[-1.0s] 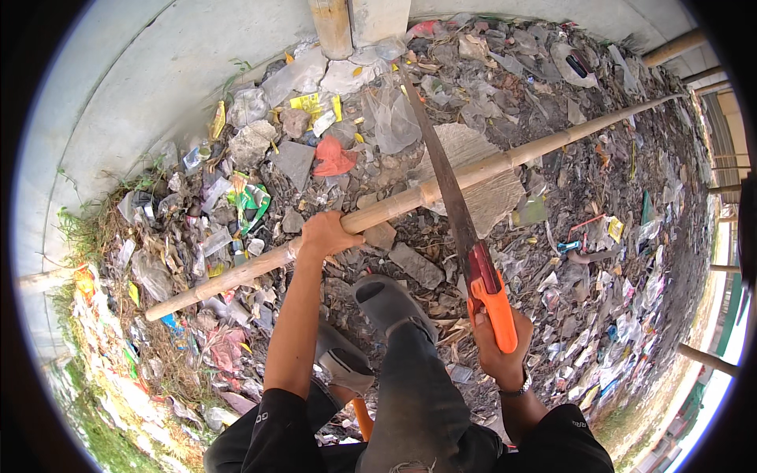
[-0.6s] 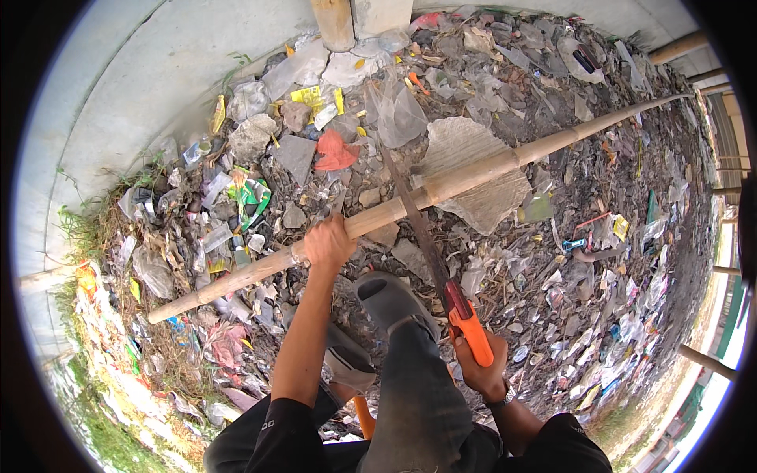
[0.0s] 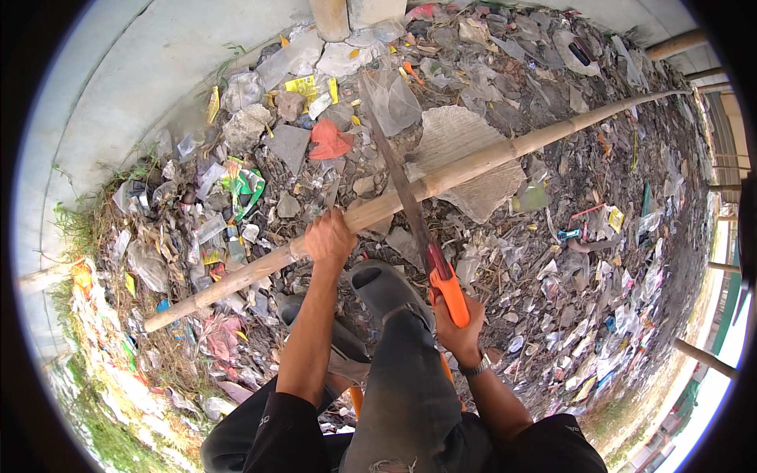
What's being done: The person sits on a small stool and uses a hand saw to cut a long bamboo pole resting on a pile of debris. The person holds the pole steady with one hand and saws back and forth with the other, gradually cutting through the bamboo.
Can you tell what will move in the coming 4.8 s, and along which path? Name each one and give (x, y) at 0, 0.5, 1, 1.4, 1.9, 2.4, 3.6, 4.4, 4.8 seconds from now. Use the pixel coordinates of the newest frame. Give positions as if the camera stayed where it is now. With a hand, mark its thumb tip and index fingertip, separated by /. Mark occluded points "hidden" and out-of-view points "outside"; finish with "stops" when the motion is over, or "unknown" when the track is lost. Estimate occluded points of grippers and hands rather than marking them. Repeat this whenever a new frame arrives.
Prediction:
hand saw with orange handle: (420, 231) (412, 195) (458, 195) (436, 254) (438, 251) (441, 259) (416, 214) (436, 140) (474, 150)
long bamboo pole: (416, 192) (417, 192) (425, 185) (430, 184) (434, 180) (433, 179) (427, 182) (409, 180) (424, 168)
left hand: (345, 229)/(337, 222) (349, 219)/(341, 215) (345, 221)/(337, 212) (344, 222)/(337, 214) (343, 220)/(333, 212) (340, 219)/(332, 212) (343, 216)/(337, 209) (334, 209)/(333, 199) (337, 211)/(332, 196)
right hand: (438, 301)/(437, 297) (428, 255)/(435, 254) (481, 284)/(485, 271) (447, 326)/(452, 326) (449, 321)/(453, 321) (448, 320)/(452, 319) (436, 278)/(441, 282) (455, 157)/(452, 156) (472, 254)/(484, 226)

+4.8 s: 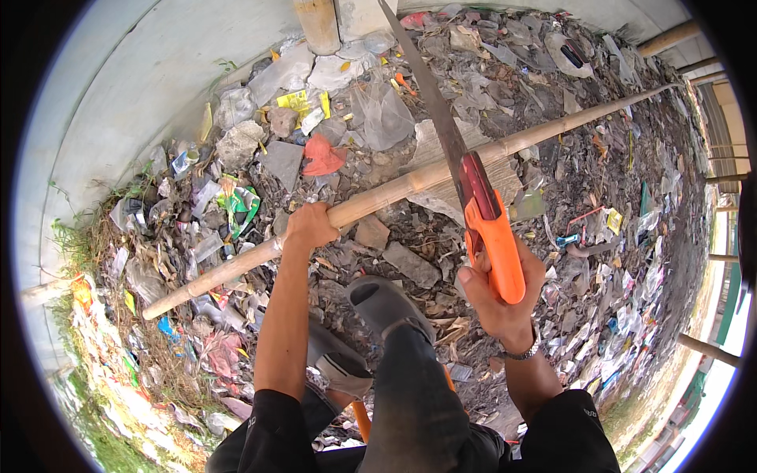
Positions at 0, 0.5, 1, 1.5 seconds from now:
hand saw with orange handle: (461, 166) (416, 251) (398, 198) (393, 218)
right hand: (464, 271)/(475, 242) (434, 325)/(439, 325) (416, 253)/(416, 255) (405, 281)/(408, 277)

